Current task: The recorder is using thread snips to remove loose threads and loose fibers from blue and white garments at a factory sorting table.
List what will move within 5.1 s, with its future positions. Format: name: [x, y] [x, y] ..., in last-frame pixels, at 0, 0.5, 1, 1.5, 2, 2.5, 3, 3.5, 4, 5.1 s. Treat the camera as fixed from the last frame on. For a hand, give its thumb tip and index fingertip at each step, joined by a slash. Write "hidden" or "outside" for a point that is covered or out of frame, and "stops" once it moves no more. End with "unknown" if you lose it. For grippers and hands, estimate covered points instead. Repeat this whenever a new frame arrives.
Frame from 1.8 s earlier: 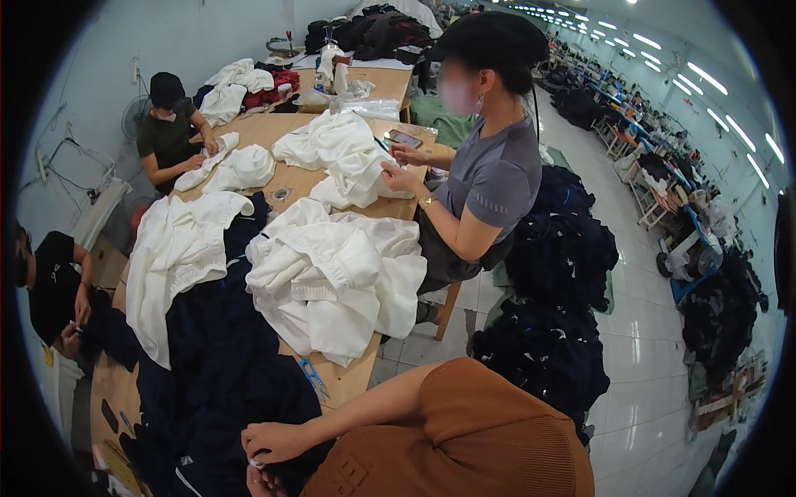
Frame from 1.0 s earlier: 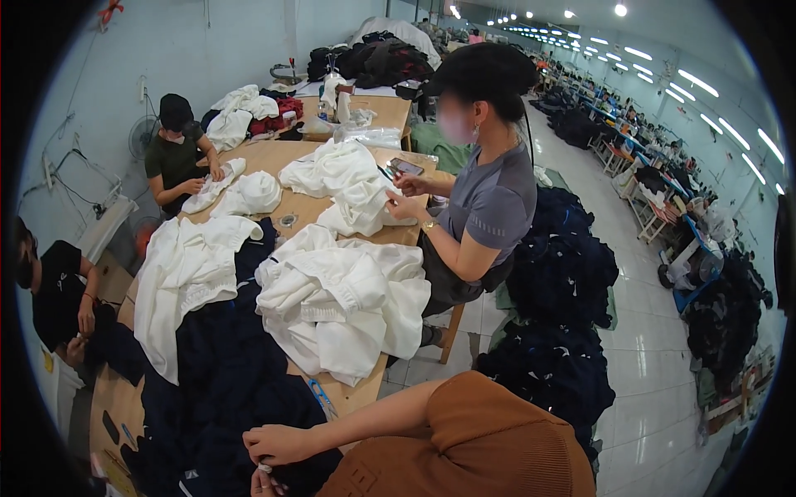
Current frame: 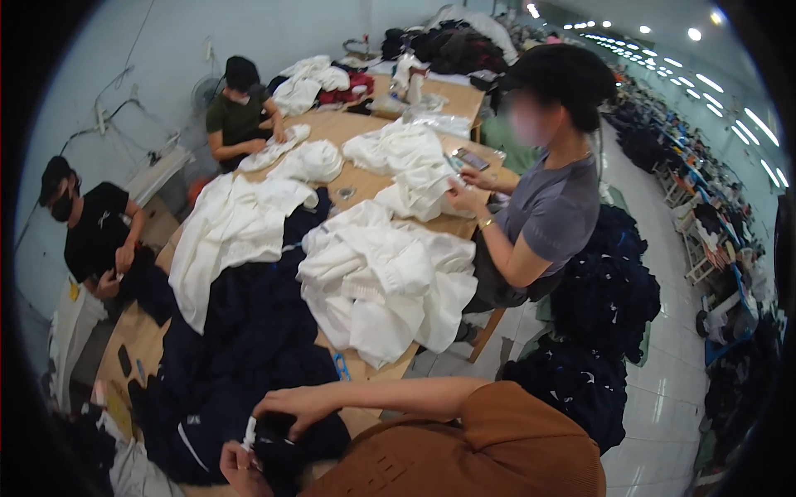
navy garment with white label: [296, 447] [289, 396] [638, 369] [625, 433] hidden hidden hidden hidden hidden hidden
blue thread snips: [341, 367] [341, 367] [341, 367] [341, 367] [341, 367] [341, 367] [358, 379] [354, 368] [270, 262] [242, 359]
navy garment with white trim and silver patch: [211, 416] [211, 416] [211, 416] [211, 416] [211, 416] [211, 416] [211, 416] [170, 443] [195, 363] [238, 395]
left hand: [239, 446]/[245, 452] [254, 364]/[231, 335] [501, 380]/[497, 382] [491, 392]/[494, 382] [456, 392]/[449, 381] [332, 444]/[325, 437] [211, 436]/[203, 431] [159, 439]/[159, 435] [118, 345]/[118, 332] [253, 421]/[250, 419]
right hand: [294, 438]/[259, 417] [372, 456]/[354, 442] [655, 373]/[651, 364] [662, 460]/[657, 477] [496, 393]/[498, 392] [362, 379]/[351, 374] [369, 377]/[351, 363] [367, 368]/[362, 361] [260, 273]/[256, 288] [249, 381]/[254, 375]

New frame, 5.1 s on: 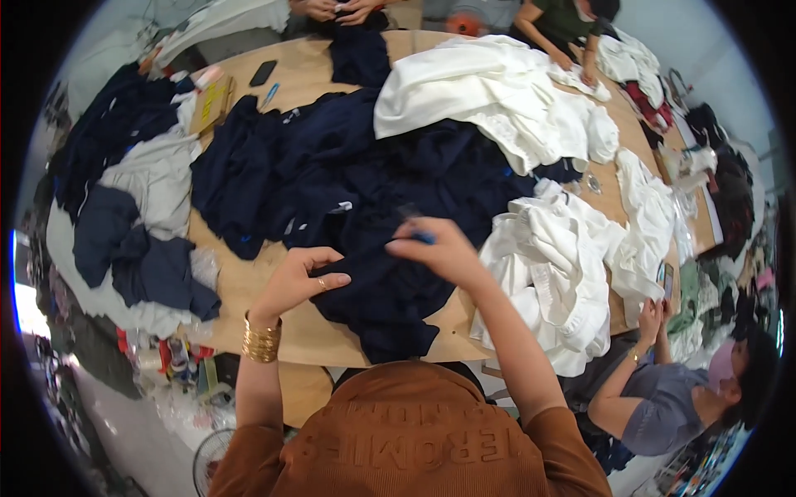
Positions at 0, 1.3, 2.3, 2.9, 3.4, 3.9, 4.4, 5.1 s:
blue thread snips: [415, 229] [493, 261] [436, 312] [460, 309] [481, 305] [425, 349] [463, 286] [473, 347]
navy garment with white trim and silver patch: [383, 273] [390, 285] [369, 298] [384, 307] [385, 294] [369, 285] [364, 295] [373, 299]
left hand: [347, 279]/[344, 269] [340, 288]/[341, 278] [351, 296]/[339, 287] [366, 301]/[377, 313] [368, 305]/[374, 306] [393, 296]/[391, 310] [394, 322]/[377, 340] [402, 319]/[404, 345]
right hand: [393, 249]/[400, 245] [478, 271]/[479, 259] [420, 302]/[409, 283] unknown

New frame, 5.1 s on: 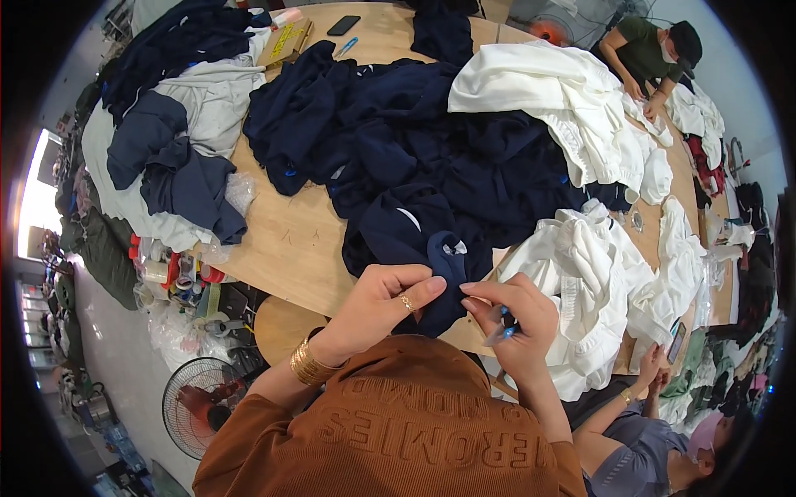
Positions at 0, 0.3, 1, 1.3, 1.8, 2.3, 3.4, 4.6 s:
blue thread snips: [504, 327] [483, 323] [489, 302] [486, 300] [528, 293] [490, 267] [495, 255] [504, 295]
navy garment with white trim and silver patch: [413, 255] [417, 252] [415, 250] [416, 249] [416, 247] [415, 260] [411, 252] [431, 236]
left hand: [441, 280]/[433, 309] [449, 282]/[436, 309] [445, 279]/[437, 302] [446, 277]/[445, 299] [441, 274]/[439, 295] [377, 244]/[390, 214] [466, 310]/[452, 314] [463, 272]/[469, 261]
right hand: [469, 301]/[472, 287] [484, 308]/[476, 286] [477, 311]/[498, 294] [471, 310]/[494, 291] [504, 292]/[516, 274] [463, 262]/[479, 242] [456, 283]/[468, 274] [488, 304]/[510, 289]

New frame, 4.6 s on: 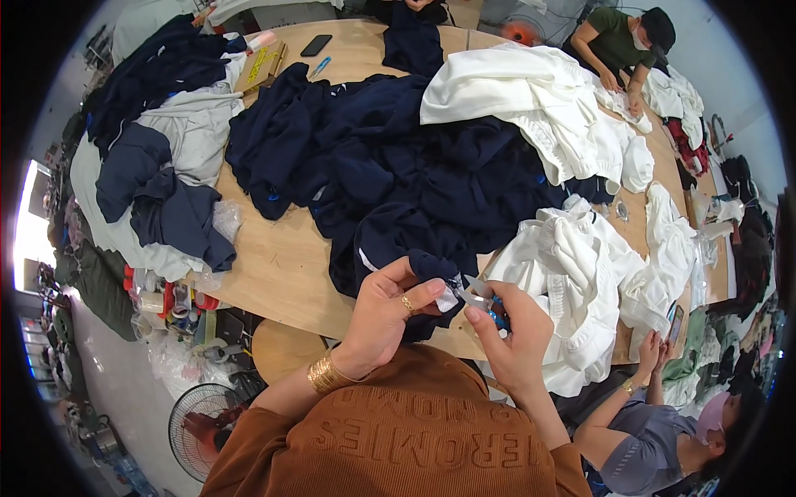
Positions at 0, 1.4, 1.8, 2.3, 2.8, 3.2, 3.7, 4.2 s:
blue thread snips: [483, 301] [476, 303] [491, 297] [527, 291] [485, 230] [515, 234] [505, 240] [546, 233]
navy garment with white trim and silver patch: [404, 251] [410, 253] [408, 253] [408, 255] [362, 253] [371, 255] [377, 259] [389, 259]
left hand: [438, 283]/[444, 271] [442, 287]/[448, 283] [440, 284]/[447, 279] [427, 274]/[431, 267] [239, 241]/[260, 212] [231, 246]/[249, 221] [253, 231]/[271, 215] [251, 239]/[267, 224]
right hand: [467, 311]/[488, 294] [466, 304]/[485, 305] [477, 301]/[490, 299] [492, 285]/[502, 269] [468, 255]/[465, 245] [497, 244]/[495, 238] [489, 249]/[480, 245] [519, 237]/[513, 227]

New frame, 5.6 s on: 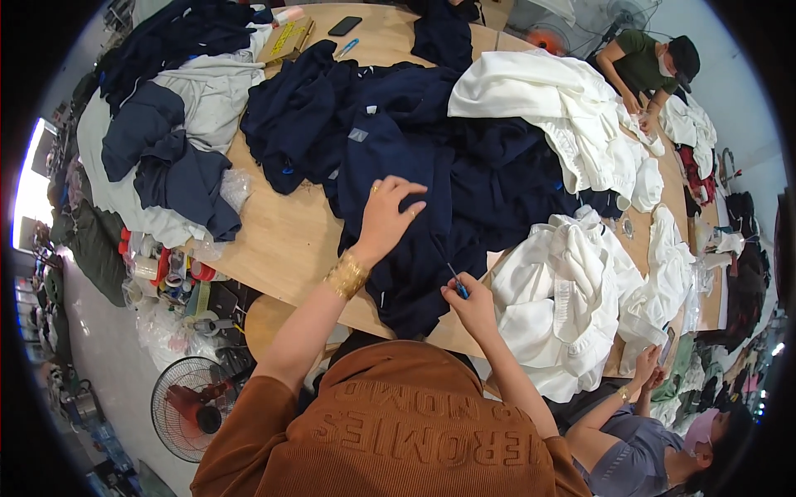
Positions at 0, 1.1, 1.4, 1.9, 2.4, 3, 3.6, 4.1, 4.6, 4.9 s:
blue thread snips: [458, 283] [457, 248] [443, 246] [472, 224] [500, 219] [513, 214] [491, 262] [493, 265] [483, 259] [480, 257]
navy garment with white trim and silver patch: [404, 230] [395, 215] [388, 215] [386, 212] [405, 215] [400, 207] [399, 199] [404, 197] stops
left hand: [425, 213]/[426, 198] [429, 287]/[425, 250] [419, 265]/[428, 232] [433, 253]/[443, 214] [390, 198]/[406, 207] [425, 239]/[430, 242] [445, 247]/[443, 258] [448, 244]/[448, 255] [442, 242]/[451, 245] [445, 245]/[454, 248]
right hand: [444, 288]/[453, 289] [440, 252]/[443, 256] [429, 253]/[435, 242] [453, 234]/[455, 230] [471, 236]/[478, 236] [487, 222]/[487, 230] [474, 272]/[490, 228] [477, 272]/[495, 234] [468, 266]/[485, 250] [465, 262]/[483, 248]

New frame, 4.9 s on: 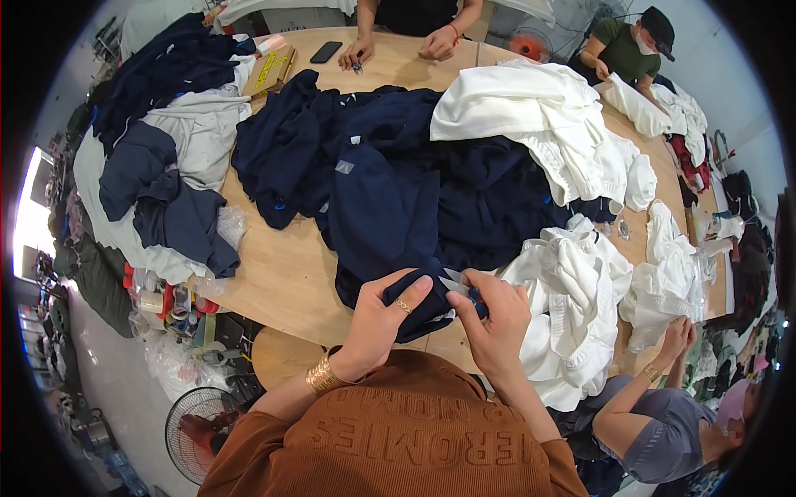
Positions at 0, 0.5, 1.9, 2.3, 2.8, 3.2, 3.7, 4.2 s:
blue thread snips: [464, 288] [470, 290] [462, 292] [491, 280] [554, 239] [426, 288] [452, 352] [456, 365]
navy garment with white trim and silver patch: [386, 234] [386, 233] [387, 237] [387, 239] [417, 256] [381, 250] [394, 254] [396, 262]
left hand: [427, 280]/[437, 281] [426, 281]/[435, 280] [418, 278]/[434, 277] [421, 280]/[436, 277] [335, 256]/[341, 246] [375, 260]/[387, 268] [349, 252]/[377, 243] [350, 261]/[382, 250]
right hand: [449, 295]/[467, 279] [455, 291]/[470, 281] [449, 297]/[466, 283] [468, 282]/[479, 267] [536, 224]/[543, 227] [410, 297]/[406, 267] [452, 338]/[439, 319] [458, 348]/[446, 329]

